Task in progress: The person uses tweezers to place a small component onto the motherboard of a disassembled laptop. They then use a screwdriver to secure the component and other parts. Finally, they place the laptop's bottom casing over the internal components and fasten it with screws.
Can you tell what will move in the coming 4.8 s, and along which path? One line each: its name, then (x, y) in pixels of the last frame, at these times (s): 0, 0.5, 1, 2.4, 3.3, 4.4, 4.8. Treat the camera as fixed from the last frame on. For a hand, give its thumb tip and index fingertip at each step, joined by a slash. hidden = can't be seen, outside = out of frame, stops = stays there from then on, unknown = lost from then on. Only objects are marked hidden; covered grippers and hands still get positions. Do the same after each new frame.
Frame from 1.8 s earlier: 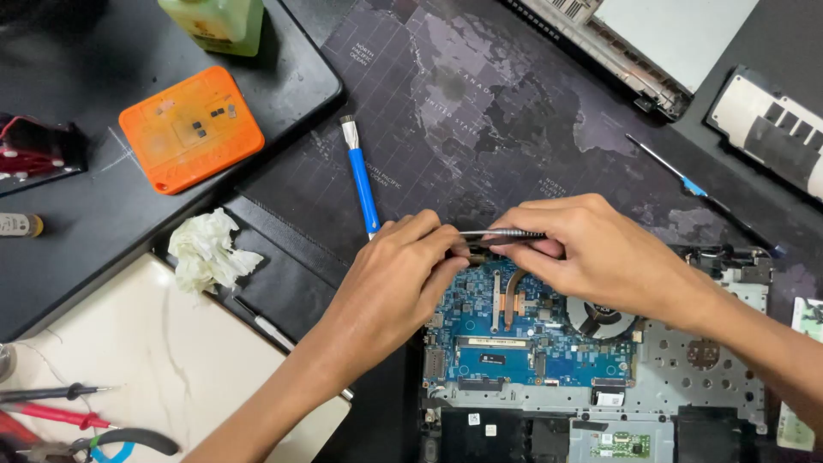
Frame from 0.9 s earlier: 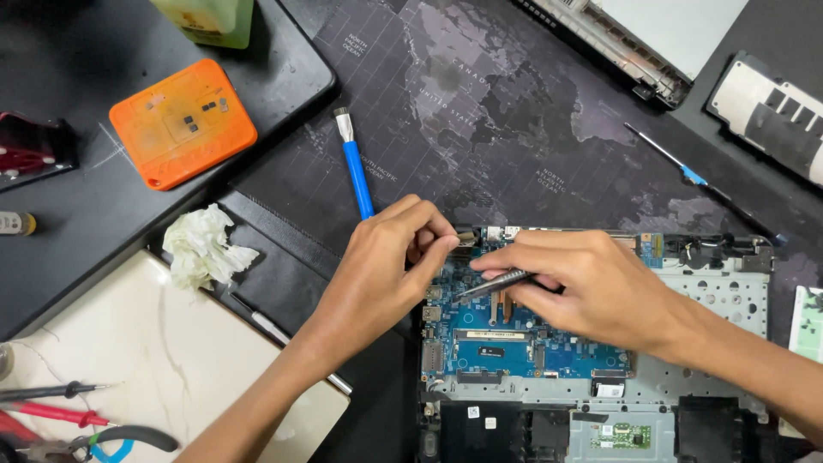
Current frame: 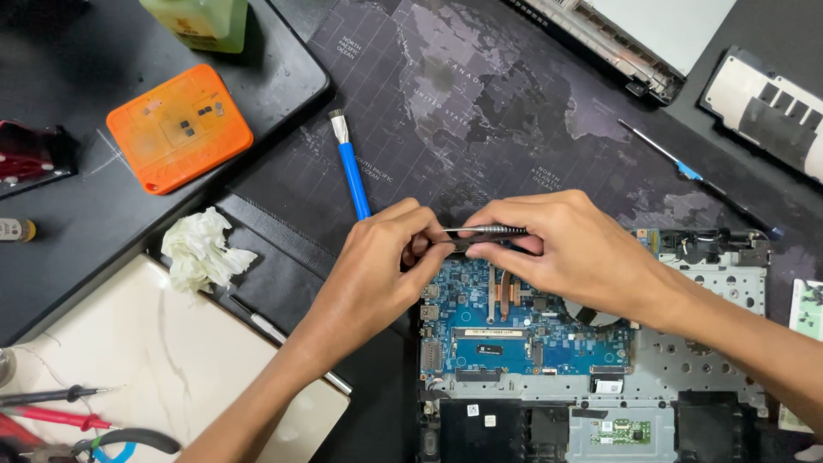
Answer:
metal tweezers: (486, 230) (473, 240) (466, 246) (464, 248) (461, 242) (484, 312) (486, 314)
laptop display cable with connector: (459, 246) (456, 251) hidden hidden (453, 256) (459, 259) (457, 266)
left hand: (447, 250)/(434, 248) (446, 255)/(442, 245) (441, 264)/(439, 246) (437, 258)/(442, 245) (440, 256)/(441, 243) (437, 270)/(449, 252) (431, 297)/(455, 274)
right hand: (473, 257)/(464, 231) (476, 262)/(473, 240) (484, 262)/(476, 241) (492, 261)/(470, 239) (467, 265)/(475, 244) (496, 323)/(465, 264) (500, 327)/(460, 262)

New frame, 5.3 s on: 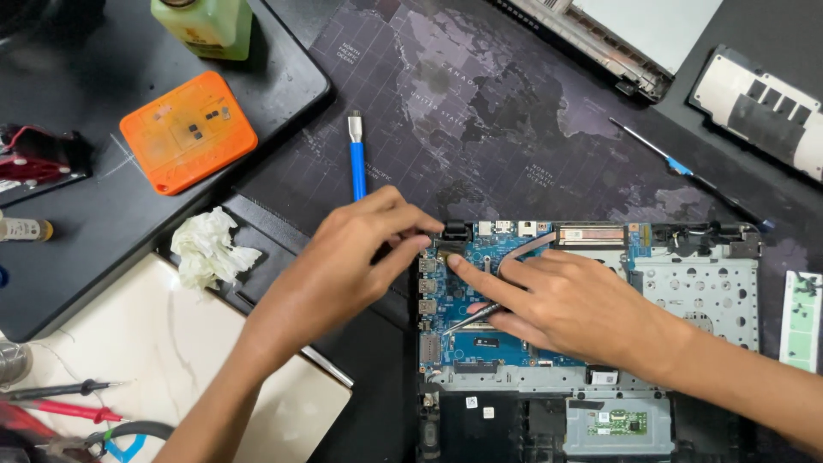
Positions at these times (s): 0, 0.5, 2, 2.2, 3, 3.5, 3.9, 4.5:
metal tweezers: (478, 315) (546, 415) outside outside outside stops
screwdriver with blue tape: (691, 174) (691, 174) (691, 174) (691, 174) (741, 166) (693, 140) outside outside
left hand: (425, 243)/(432, 228) (409, 308)/(435, 252) (722, 381)/(761, 318) outside (758, 215)/(801, 207) (724, 164)/(752, 157) outside outside
right hand: (491, 329)/(452, 258) (571, 415)/(535, 347) outside outside outside outside outside outside

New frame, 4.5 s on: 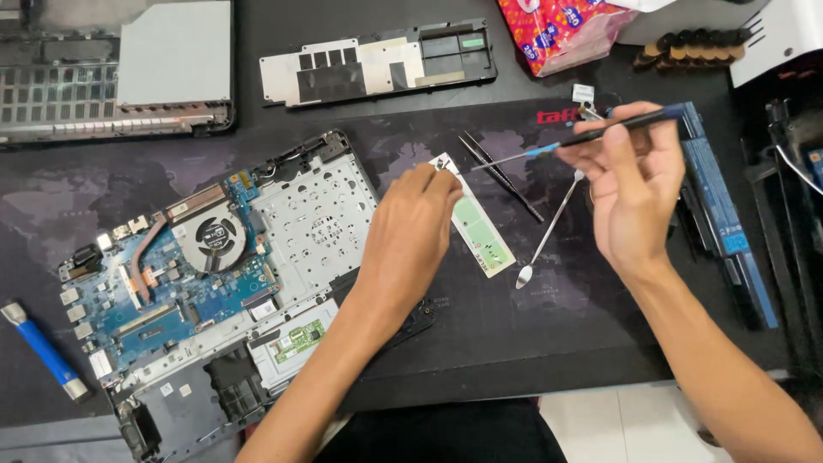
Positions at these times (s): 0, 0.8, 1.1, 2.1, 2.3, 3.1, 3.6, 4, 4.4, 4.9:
screwdriver with blue tape: (572, 140) (609, 155) (615, 165) (610, 171) (613, 170) (622, 170) (626, 173) (634, 177) stops
left hand: (457, 193)/(450, 187) (452, 237)/(473, 210) (460, 287)/(478, 234) (421, 229)/(436, 170) (422, 235)/(450, 182) (427, 235)/(458, 181) (431, 226)/(451, 193) (430, 231)/(444, 190) (445, 228)/(459, 192) (480, 205)/(489, 212)
right hand: (611, 136)/(611, 118) (655, 142)/(656, 133) (660, 147)/(660, 141) (651, 150)/(652, 143) (653, 151)/(655, 144) (662, 150)/(664, 145) (664, 150)/(665, 148) (674, 152)/(675, 150) (672, 156)/(674, 151) (680, 153)/(683, 151)

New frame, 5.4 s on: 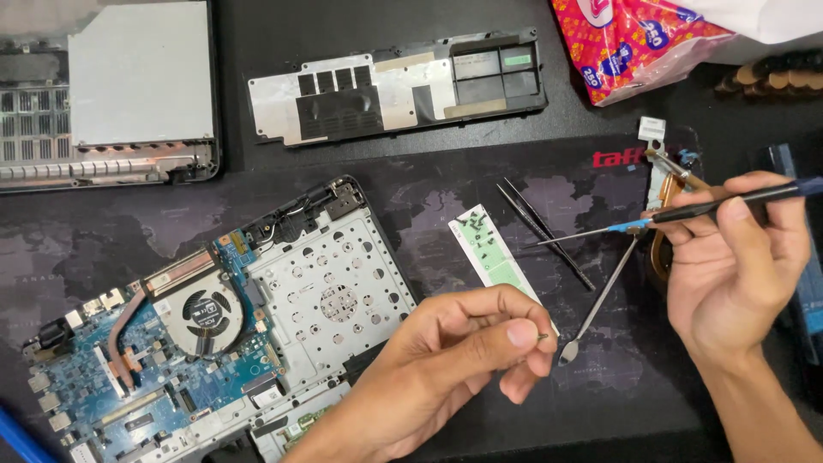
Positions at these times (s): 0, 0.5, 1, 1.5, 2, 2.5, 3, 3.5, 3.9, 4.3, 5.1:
screwdriver with blue tape: (671, 215) (666, 217) (640, 220) (417, 277) (324, 292) (270, 272) (276, 267) (235, 295) (251, 287) (26, 347) outside
small black screw: (543, 336) (404, 349) (288, 360) (191, 370) (174, 345) (176, 316) (194, 324) (157, 355) (176, 345) (8, 408) hidden
left hand: (523, 323)/(551, 340) (487, 322)/(493, 353) (325, 381)/(348, 394) (151, 361)/(177, 348) (118, 369)/(148, 354) outside/(3, 357) (18, 383)/(17, 366) (18, 387)/(19, 373) (10, 373)/(1, 368) outside outside
right hand: (733, 212)/(733, 211) (725, 213)/(727, 210) (685, 216)/(661, 216) (488, 284)/(457, 269) (366, 297)/(365, 283) (301, 266)/(310, 259) (318, 257)/(314, 271) (248, 275)/(267, 275) (271, 271)/(282, 277) outside/(9, 297) outside

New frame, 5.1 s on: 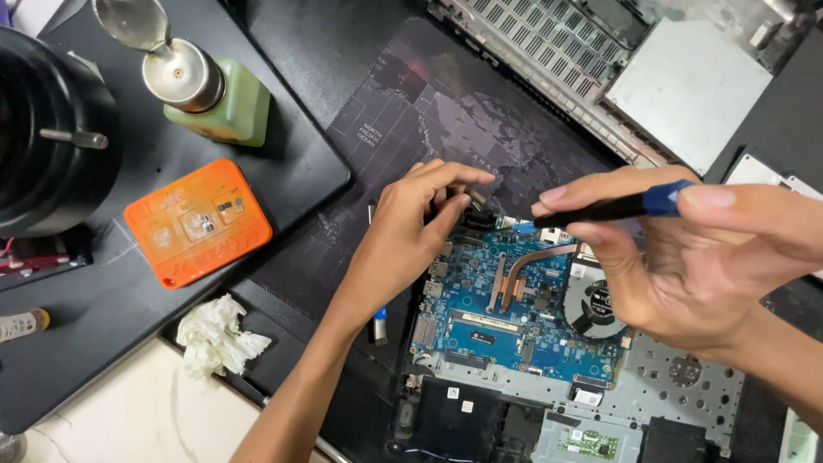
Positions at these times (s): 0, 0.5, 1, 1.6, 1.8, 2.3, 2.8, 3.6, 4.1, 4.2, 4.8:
screwdriver with blue tape: (585, 215) (576, 242) (571, 233) (566, 251) (569, 245) (559, 245) (509, 215) (476, 153) (491, 163) stops
laptop display cable with connector: (475, 198) (480, 208) (484, 210) (483, 209) (483, 210) (483, 212) (472, 210) (473, 220) (472, 225) stops
left hand: (468, 202)/(488, 173) (472, 204)/(487, 187) (474, 214)/(487, 194) (476, 216)/(485, 201) (474, 216)/(484, 203) (473, 218)/(482, 205) (464, 214)/(470, 201) (465, 229)/(479, 207) (459, 227)/(464, 210) (461, 228)/(462, 211) (449, 223)/(450, 204)
right hand: (582, 226)/(579, 195) (575, 266)/(675, 224) (595, 261)/(635, 234) (584, 283)/(652, 246) (583, 270)/(658, 240) (573, 289)/(630, 259) (539, 247)/(568, 228) (475, 177)/(463, 146) (483, 239)/(477, 211) (483, 248)/(481, 216) (490, 248)/(494, 226)

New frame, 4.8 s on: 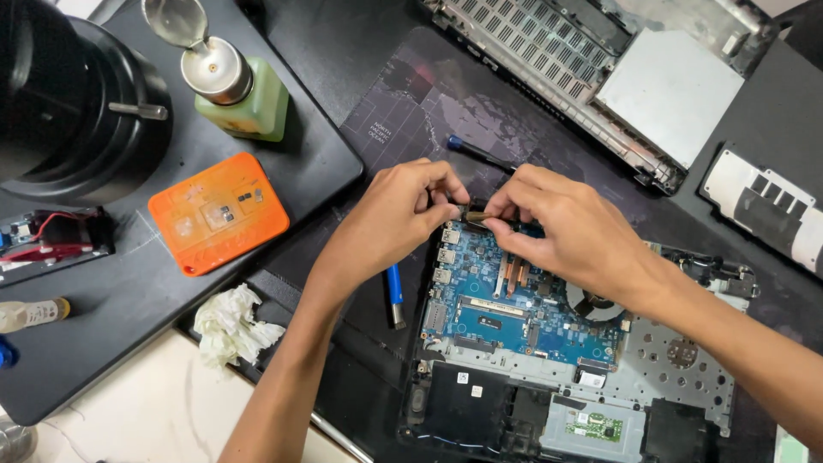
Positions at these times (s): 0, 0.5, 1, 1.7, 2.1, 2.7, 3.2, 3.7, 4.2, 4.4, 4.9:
laptop display cable with connector: (475, 216) (472, 220) (470, 222) (471, 225) (475, 227) (475, 224) (472, 224) (468, 235) (461, 239) (470, 238) hidden
left hand: (454, 211)/(455, 193) (452, 218)/(455, 205) (452, 222)/(457, 209) (455, 229)/(463, 217) (464, 238)/(463, 216) (467, 228)/(461, 215) (461, 228)/(461, 214) (468, 219)/(462, 212) (465, 258)/(473, 221) (459, 255)/(485, 225) (495, 271)/(490, 224)
right hand: (493, 233)/(496, 214) (490, 235)/(495, 215) (491, 236)/(497, 217) (490, 237)/(495, 218) (487, 233)/(489, 219) (480, 236)/(495, 220) (481, 240)/(491, 217) (503, 285)/(476, 254) (491, 284)/(473, 259) (479, 294)/(472, 258) (742, 368)/(731, 345)

